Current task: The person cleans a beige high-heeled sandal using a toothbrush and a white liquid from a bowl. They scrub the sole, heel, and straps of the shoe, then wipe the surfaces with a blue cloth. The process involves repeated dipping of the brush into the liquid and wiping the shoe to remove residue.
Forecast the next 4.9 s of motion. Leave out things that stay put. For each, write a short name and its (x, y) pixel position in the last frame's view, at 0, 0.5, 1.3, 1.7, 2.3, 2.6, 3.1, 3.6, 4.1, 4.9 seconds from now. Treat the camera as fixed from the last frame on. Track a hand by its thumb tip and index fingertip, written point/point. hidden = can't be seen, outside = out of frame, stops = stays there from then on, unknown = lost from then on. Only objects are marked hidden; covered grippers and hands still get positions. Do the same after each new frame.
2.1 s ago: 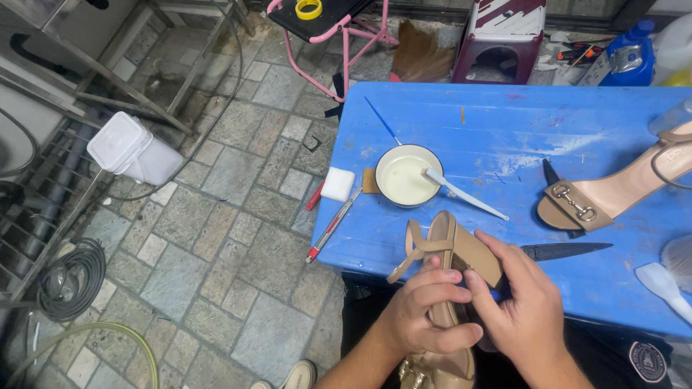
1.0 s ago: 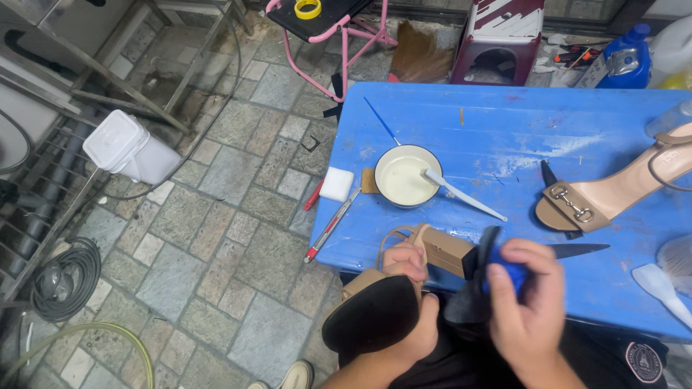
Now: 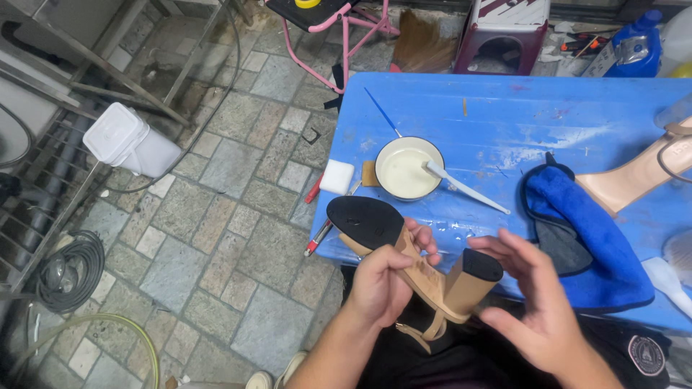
beige high-heeled sandal: (416, 270) (453, 259) (415, 269) (415, 283) (408, 289) (411, 284) (430, 263) (431, 253) (432, 256) (372, 257)
white toothbrush: (465, 189) (465, 189) (465, 189) (459, 183) (441, 158) (437, 149) (488, 239) (467, 227) (465, 256) (426, 163)
left hand: (407, 257)/(416, 222) (438, 252)/(445, 223) (381, 226)/(428, 225) (403, 234)/(435, 248) (412, 245)/(436, 259) (397, 252)/(431, 245) (415, 231)/(457, 226) (411, 218)/(454, 196) (418, 224)/(455, 205) (309, 232)/(375, 204)
right hand: (486, 300)/(501, 237) (492, 281)/(453, 270) (487, 228)/(488, 215) (463, 195)/(473, 176) (464, 177)/(457, 164) (453, 165)/(451, 158) (515, 248)/(506, 236) (492, 255)/(480, 236) (493, 265)/(478, 246) (440, 172)/(439, 167)

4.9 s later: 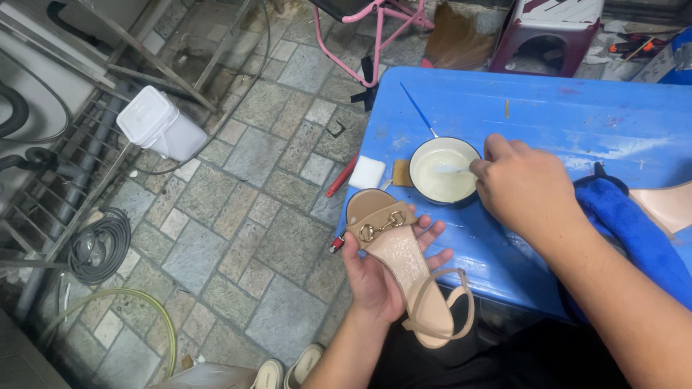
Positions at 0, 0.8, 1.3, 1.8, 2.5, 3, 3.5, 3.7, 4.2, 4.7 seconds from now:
beige high-heeled sandal: (405, 265) (419, 260) (406, 255) (417, 259) (438, 242) (448, 238) (446, 261) (457, 268) (490, 284) (499, 285)
white toothbrush: (469, 170) (465, 273) (503, 262) (493, 286) (515, 290) (551, 268) (548, 263) (571, 252) (579, 264) (594, 240)
left hand: (343, 234)/(411, 209) (352, 237)/(413, 200) (333, 241)/(386, 201) (344, 260)/(390, 208) (375, 257)/(394, 203) (388, 260)/(405, 205) (407, 286)/(384, 243) (417, 301)/(403, 259) (470, 330)/(451, 280) (471, 319)/(469, 265)
right hand: (483, 180)/(482, 175) (502, 302)/(484, 281) (543, 287)/(527, 269) (522, 320)/(513, 298) (541, 312)/(536, 288) (573, 296)/(569, 273) (572, 291)/(566, 267) (590, 286)/(585, 261) (593, 289)/(589, 266) (612, 280)/(599, 259)

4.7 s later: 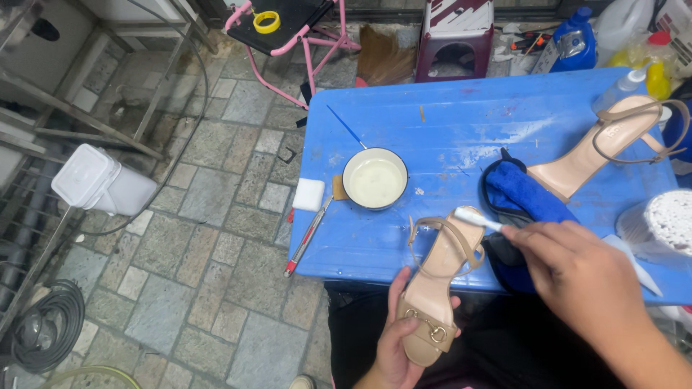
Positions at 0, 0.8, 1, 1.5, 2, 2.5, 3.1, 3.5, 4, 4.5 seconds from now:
beige high-heeled sandal: (435, 281) (438, 279) (435, 283) (437, 288) (437, 283) (436, 286) (445, 279) (447, 276) (445, 271) (443, 271)
white toothbrush: (493, 226) (505, 223) (488, 246) (473, 268) (485, 227) (506, 201) (497, 263) (495, 247) (466, 297) (494, 253)
left hand: (412, 318)/(409, 268) (413, 295)/(428, 267) (414, 295)/(430, 266) (406, 292)/(435, 267) (395, 280)/(435, 269) (389, 276)/(434, 266) (397, 276)/(442, 263) (396, 272)/(442, 261) stops
right hand: (515, 258)/(501, 242) (523, 256)/(512, 245) (511, 259)/(507, 250) (508, 281)/(492, 262) (515, 242)/(492, 232) (540, 216)/(534, 209) (517, 293)/(520, 278) (506, 282)/(513, 277) (493, 313)/(491, 295) (517, 282)/(512, 267)

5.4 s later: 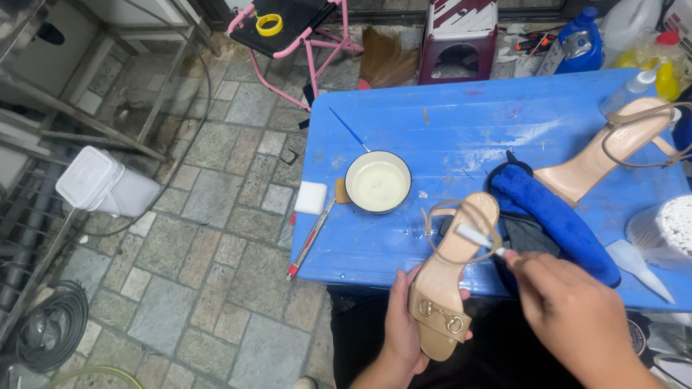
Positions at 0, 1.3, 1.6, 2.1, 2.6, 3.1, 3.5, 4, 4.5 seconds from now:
beige high-heeled sandal: (444, 272) (432, 280) (436, 290) (435, 290) (437, 291) (436, 289) (439, 291) (432, 285) (435, 282)
white toothbrush: (494, 247) (556, 259) (501, 236) (496, 246) (490, 270) (479, 268) (508, 242) (501, 247) (485, 240)
left hand: (396, 274)/(441, 259) (386, 278)/(429, 265) (384, 289)/(429, 274) (395, 298)/(426, 270) (400, 291)/(433, 272) (396, 290)/(435, 276) (398, 292)/(437, 277) (388, 284)/(434, 273) (398, 272)/(437, 269)
right hand: (511, 277)/(514, 272) (573, 292)/(570, 273) (513, 264)/(513, 248) (510, 268)/(510, 253) (509, 287)/(509, 272) (499, 286)/(499, 275) (510, 273)/(513, 265) (518, 270)/(518, 260) (502, 240)/(512, 232)

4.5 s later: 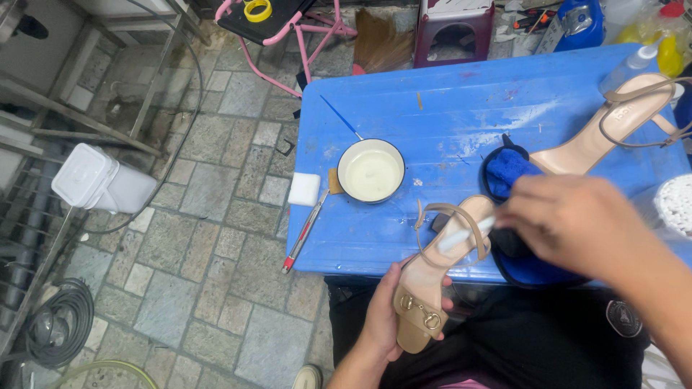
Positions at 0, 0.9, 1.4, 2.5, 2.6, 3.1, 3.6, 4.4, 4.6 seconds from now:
beige high-heeled sandal: (430, 270) (437, 272) (432, 268) (401, 277) (403, 276) (416, 269) (427, 268) (427, 262) (434, 266)
blue and grey cloth: (521, 232) (521, 232) (521, 232) (521, 232) (521, 232) (540, 262) (427, 309) (421, 288) (443, 272)
white toothbrush: (478, 228) (494, 230) (492, 225) (424, 184) stops
left hand: (392, 261)/(432, 256) (398, 266)/(436, 256) (392, 265)/(431, 256) (363, 287)/(399, 264) (365, 286)/(401, 262) (372, 272)/(413, 250) (378, 279)/(412, 259) (378, 305)/(411, 265) (394, 315)/(416, 260)
right hand: (497, 226)/(507, 217) (521, 230)/(521, 219) (515, 209)/(534, 197) (472, 201)/(478, 168) (512, 205)/(536, 163) (544, 305)/(556, 289) (438, 355)/(417, 316) (423, 366)/(410, 315) (440, 327)/(431, 289)

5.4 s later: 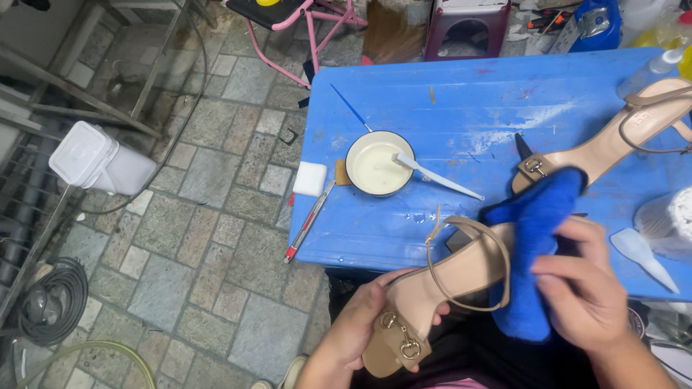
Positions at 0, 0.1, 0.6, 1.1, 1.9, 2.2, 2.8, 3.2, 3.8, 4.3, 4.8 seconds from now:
beige high-heeled sandal: (435, 292) (434, 294) (427, 296) (442, 292) (451, 288) (446, 298) (444, 323) (446, 323) (441, 307) (439, 291) (429, 293)
blue and grey cloth: (534, 249) (507, 238) (494, 266) (527, 253) (566, 234) (518, 251) (489, 281) (493, 283) (525, 248) (472, 270) (487, 293)
left hand: (372, 284)/(430, 271) (385, 299)/(434, 276) (400, 307)/(431, 270) (410, 298)/(446, 270) (413, 290)/(447, 270) (437, 306)/(444, 285) (468, 313)/(460, 303) (462, 306)/(463, 304) (440, 273)/(458, 258) (465, 282)/(443, 238) (452, 298)/(445, 249)
right hand: (537, 276)/(536, 262) (501, 293)/(496, 273) (480, 283)/(489, 235) (525, 246)/(549, 229) (624, 215)/(605, 198) (549, 244)/(539, 229) (481, 268)/(490, 254) (485, 277)/(485, 260) (551, 266)/(563, 250) (496, 269)/(496, 231) (491, 294)/(487, 304)

